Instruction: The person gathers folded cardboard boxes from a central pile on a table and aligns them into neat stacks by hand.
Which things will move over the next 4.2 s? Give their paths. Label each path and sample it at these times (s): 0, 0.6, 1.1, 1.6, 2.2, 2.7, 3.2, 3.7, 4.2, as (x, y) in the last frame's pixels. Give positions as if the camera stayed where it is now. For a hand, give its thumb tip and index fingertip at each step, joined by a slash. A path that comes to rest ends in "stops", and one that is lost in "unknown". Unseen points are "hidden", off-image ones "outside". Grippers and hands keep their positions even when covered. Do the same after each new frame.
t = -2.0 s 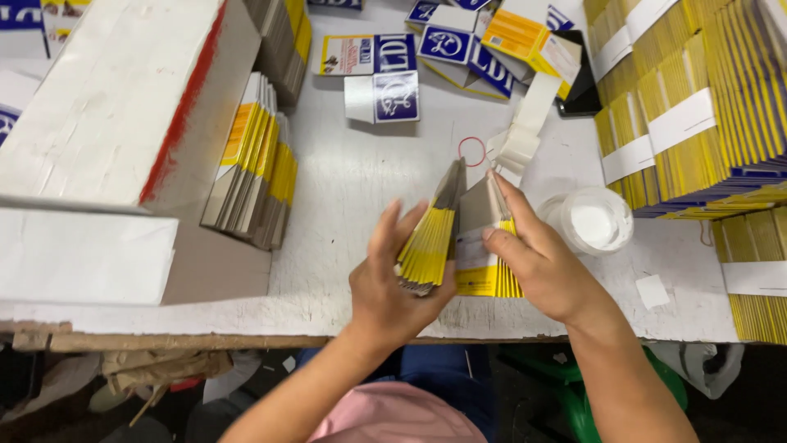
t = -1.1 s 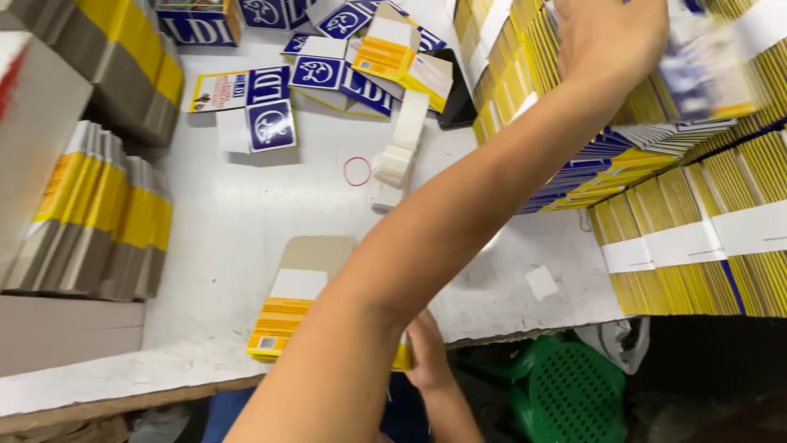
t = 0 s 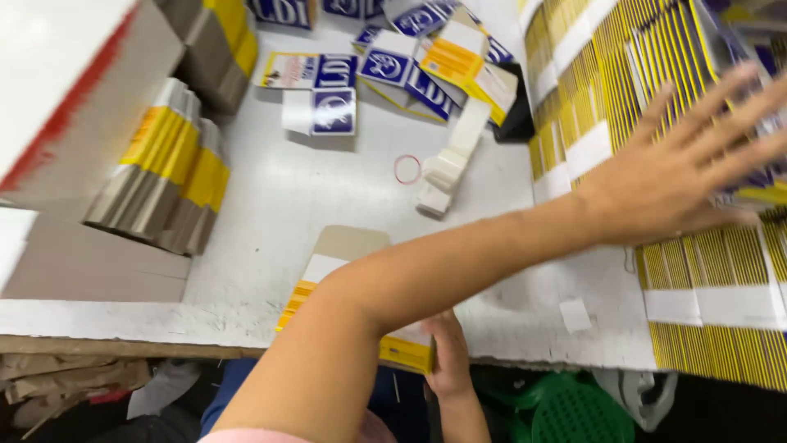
bunch of folded blue and yellow cartons: (350, 289) (347, 245) (333, 234) (334, 226) (338, 231) (213, 249) (215, 222) (275, 223) (309, 310)
single folded LDI carton: (315, 89) (315, 89) (315, 89) (315, 89) (315, 89) (315, 89) (328, 145) (316, 263) hidden
left hand: (721, 209)/(775, 127) (339, 334)/(328, 222) (305, 249)/(312, 200) (323, 250)/(321, 214) (324, 256)/(316, 169) (228, 284)/(179, 246) (237, 253)/(207, 234) (265, 282)/(226, 235) (297, 323)/(272, 279)
right hand: (429, 319)/(417, 293) (352, 231)/(360, 186) (341, 213)/(337, 195) (347, 210)/(342, 190) (358, 212)/(352, 193) (317, 171)/(329, 136) (324, 154)/(326, 124) (373, 248)/(362, 240) (396, 284)/(372, 283)

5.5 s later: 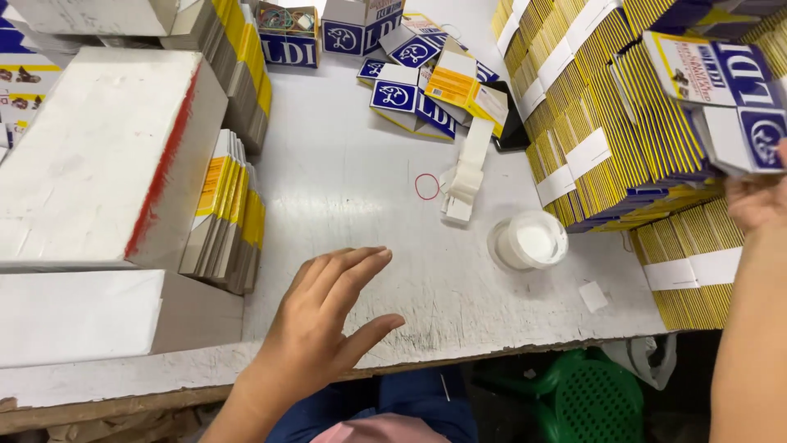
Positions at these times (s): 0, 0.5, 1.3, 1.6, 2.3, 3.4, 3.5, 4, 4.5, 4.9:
bunch of folded blue and yellow cartons: (726, 105) (732, 86) hidden hidden hidden hidden hidden hidden hidden hidden
stack of folded LDI cartons: hidden hidden (32, 161) (32, 161) (52, 178) outside outside (414, 203) (433, 270) (437, 270)
bunch of folded LDI cartons: hidden hidden hidden hidden hidden outside outside outside outside (24, 120)
left hand: (399, 323)/(383, 253) (386, 341)/(368, 272) unknown
right hand: (783, 143)/(757, 144) outside/(772, 154) (687, 125)/(691, 108) (455, 170)/(473, 139) (352, 221)/(358, 205) (356, 216)/(360, 201) (359, 213)/(363, 198) (409, 237)/(434, 187) (434, 293)/(439, 270) (438, 291)/(452, 268)

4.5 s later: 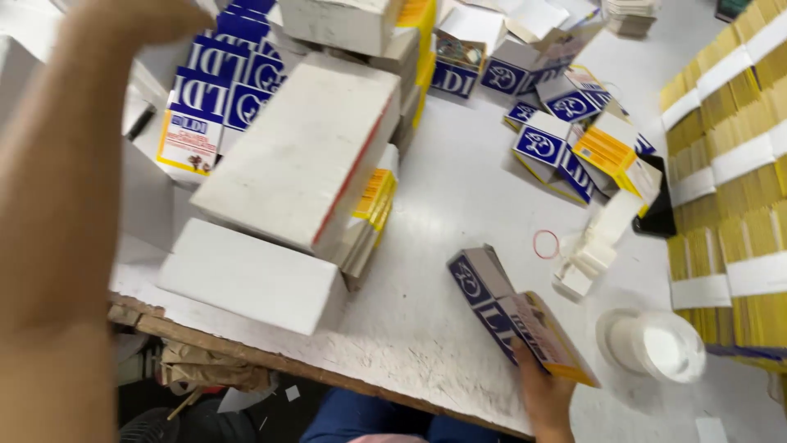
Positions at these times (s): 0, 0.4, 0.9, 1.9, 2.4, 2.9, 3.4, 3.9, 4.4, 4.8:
stack of folded LDI cartons: (516, 317) (517, 316) (522, 320) (524, 319) (555, 278) (724, 417) (497, 334) (459, 326) (497, 318) (491, 323)
bunch of folded LDI cartons: (211, 105) (221, 76) (221, 77) (210, 46) (356, 193) (476, 315) (508, 277) hidden hidden hidden
left hand: (218, 62)/(189, 24) (217, 92)/(170, 97) (227, 89)/(175, 77) (201, 37)/(189, 29) unknown
right hand: (515, 343)/(527, 322) (515, 341)/(536, 323) (518, 343)/(538, 326) (519, 340)/(539, 323) (547, 313)/(563, 298) outside/(786, 434) (461, 356)/(461, 345) (442, 437)/(439, 428) (508, 399)/(508, 380) (577, 356)/(549, 335)

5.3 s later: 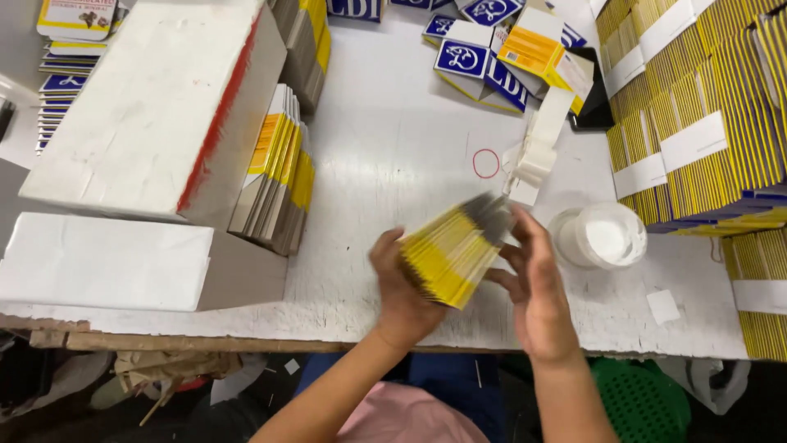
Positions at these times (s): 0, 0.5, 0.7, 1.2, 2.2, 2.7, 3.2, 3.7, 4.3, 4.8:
stack of folded LDI cartons: (455, 250) (489, 258) (482, 255) (488, 248) (500, 257) (512, 254) (514, 261) (510, 263) (505, 257) (504, 255)
left hand: (455, 280)/(407, 244) (446, 257)/(427, 183) (459, 264)/(449, 234) (458, 270)/(459, 221) (488, 290)/(461, 233) (495, 285)/(488, 239) (495, 292)/(476, 231) (509, 293)/(491, 253) (529, 315)/(524, 249) (495, 307)/(473, 184)
right hand: (544, 249)/(529, 210) (498, 252)/(495, 192) (491, 252)/(488, 194) (500, 251)/(496, 193) (513, 248)/(507, 193) (522, 243)/(516, 192) (529, 247)/(518, 200) (533, 248)/(518, 206) (547, 244)/(530, 208) (523, 252)/(546, 197)

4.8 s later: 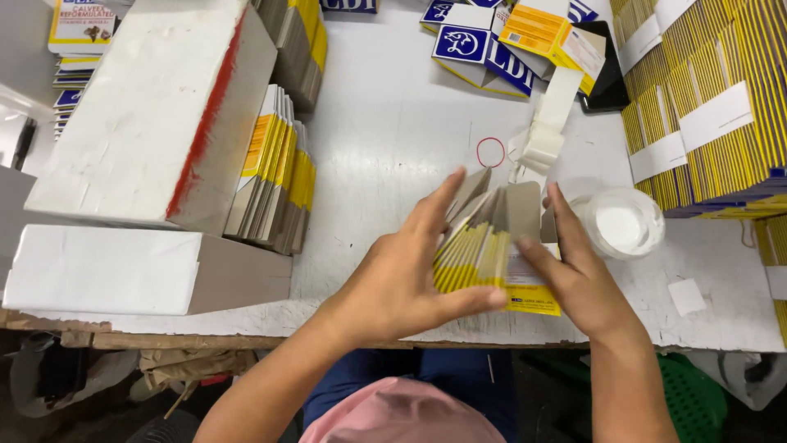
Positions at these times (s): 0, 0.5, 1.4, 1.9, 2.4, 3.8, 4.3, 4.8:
stack of folded LDI cartons: (489, 252) (411, 248) (430, 103) (367, 106) (372, 91) stops
bundle of folded LDI cartons: (86, 30) (86, 30) (86, 30) (86, 30) (61, 11) outside outside outside
left hand: (487, 304)/(461, 178) (418, 290)/(385, 240) outside outside outside (14, 10)/(13, 5) unknown
right hand: (519, 245)/(544, 187) (558, 253)/(545, 175) (461, 132)/(467, 117) (384, 100)/(399, 125) (450, 138)/(453, 128) (450, 140)/(449, 131) (459, 141)/(455, 131) (391, 128)/outside

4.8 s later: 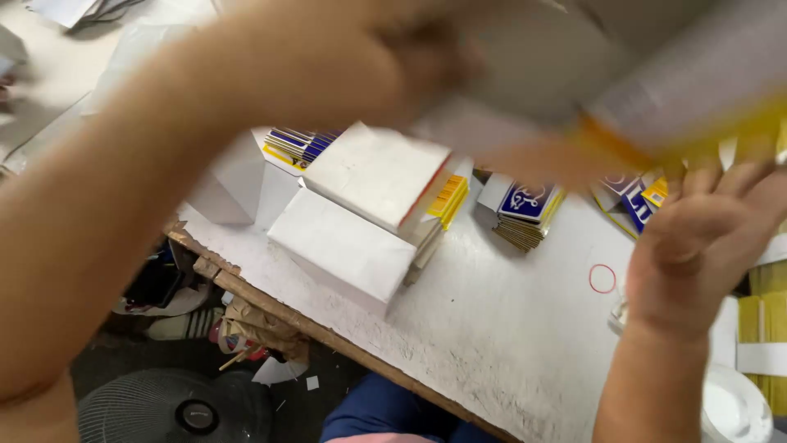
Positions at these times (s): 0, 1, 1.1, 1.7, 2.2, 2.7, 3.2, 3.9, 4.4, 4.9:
bundle of folded LDI cartons: (603, 86) (596, 380) (611, 390) (610, 380) (614, 379) (627, 381) (621, 383) (625, 381) (617, 377) (567, 363)
left hand: (489, 116)/(530, 77) (588, 442)/(597, 334) (600, 412)/(613, 354) (593, 375)/(605, 326) (615, 403)/(612, 363) (623, 401)/(626, 370) (624, 409)/(627, 367) (645, 420)/(636, 373) (637, 414)/(610, 354) (553, 409)/(550, 333)
right hand: (676, 265)/(755, 158) (681, 441)/(631, 383) (662, 400)/(648, 348) (649, 403)/(642, 345) (644, 397)/(629, 344) (649, 397)/(624, 351) (654, 400)/(627, 357) (657, 400)/(622, 360) (683, 404)/(637, 357) (636, 390)/(590, 356)

